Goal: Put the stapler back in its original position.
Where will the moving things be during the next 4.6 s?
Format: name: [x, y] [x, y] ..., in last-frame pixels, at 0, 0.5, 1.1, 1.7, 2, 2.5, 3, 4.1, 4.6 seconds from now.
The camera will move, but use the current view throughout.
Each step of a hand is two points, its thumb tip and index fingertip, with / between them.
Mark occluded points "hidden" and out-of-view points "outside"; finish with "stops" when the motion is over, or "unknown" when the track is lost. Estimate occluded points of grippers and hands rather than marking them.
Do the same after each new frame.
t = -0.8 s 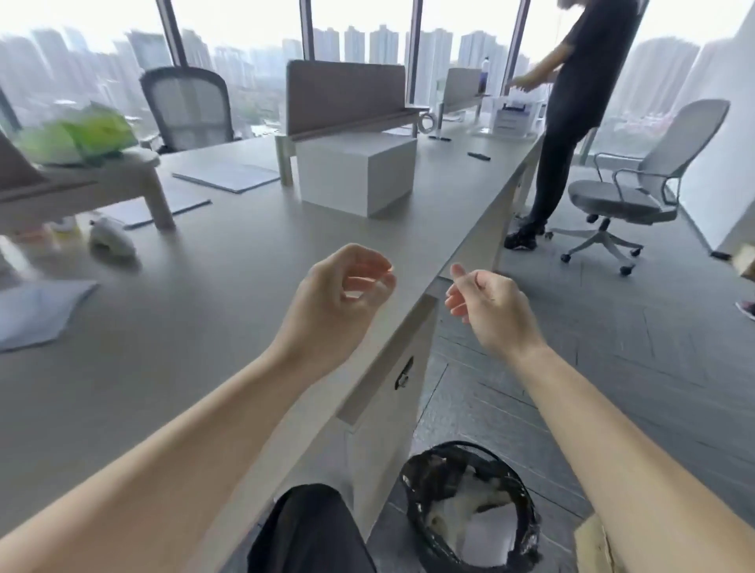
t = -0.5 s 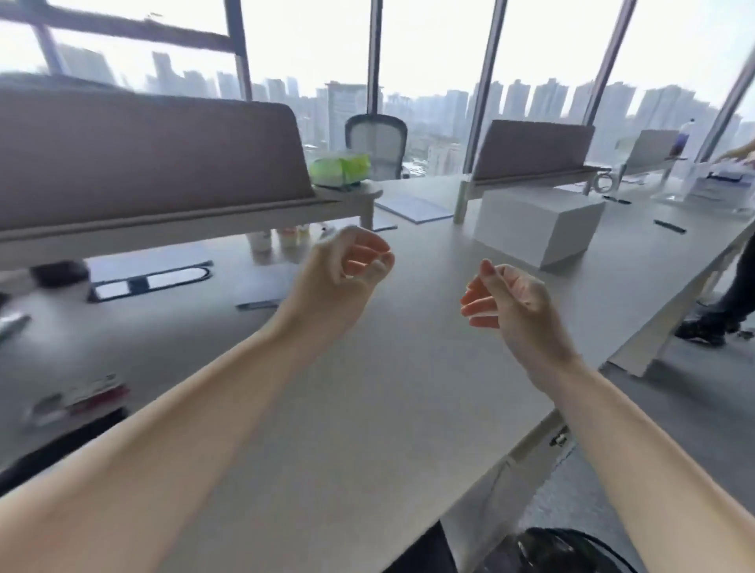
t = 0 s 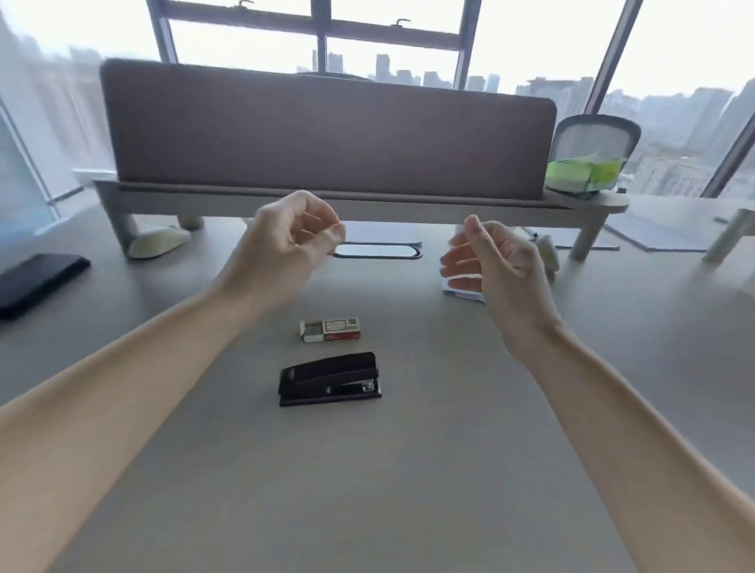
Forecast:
black stapler: [329, 379] [331, 380] [300, 265] [305, 261] [304, 262] [304, 258] stops
left hand: [345, 227]/[338, 230] [350, 358]/[320, 346] [316, 262]/[289, 250] [317, 254]/[301, 244] [322, 256]/[297, 239] [314, 267]/[282, 237] [321, 259]/[289, 236] [314, 325]/[303, 327] [314, 326]/[309, 328]
right hand: [472, 220]/[455, 248] [409, 289]/[395, 314] [393, 290]/[376, 315] [382, 287]/[366, 312] [381, 289]/[364, 312] [378, 288]/[364, 313] [378, 288]/[363, 314] [363, 321]/[357, 319] [349, 321]/[347, 319]

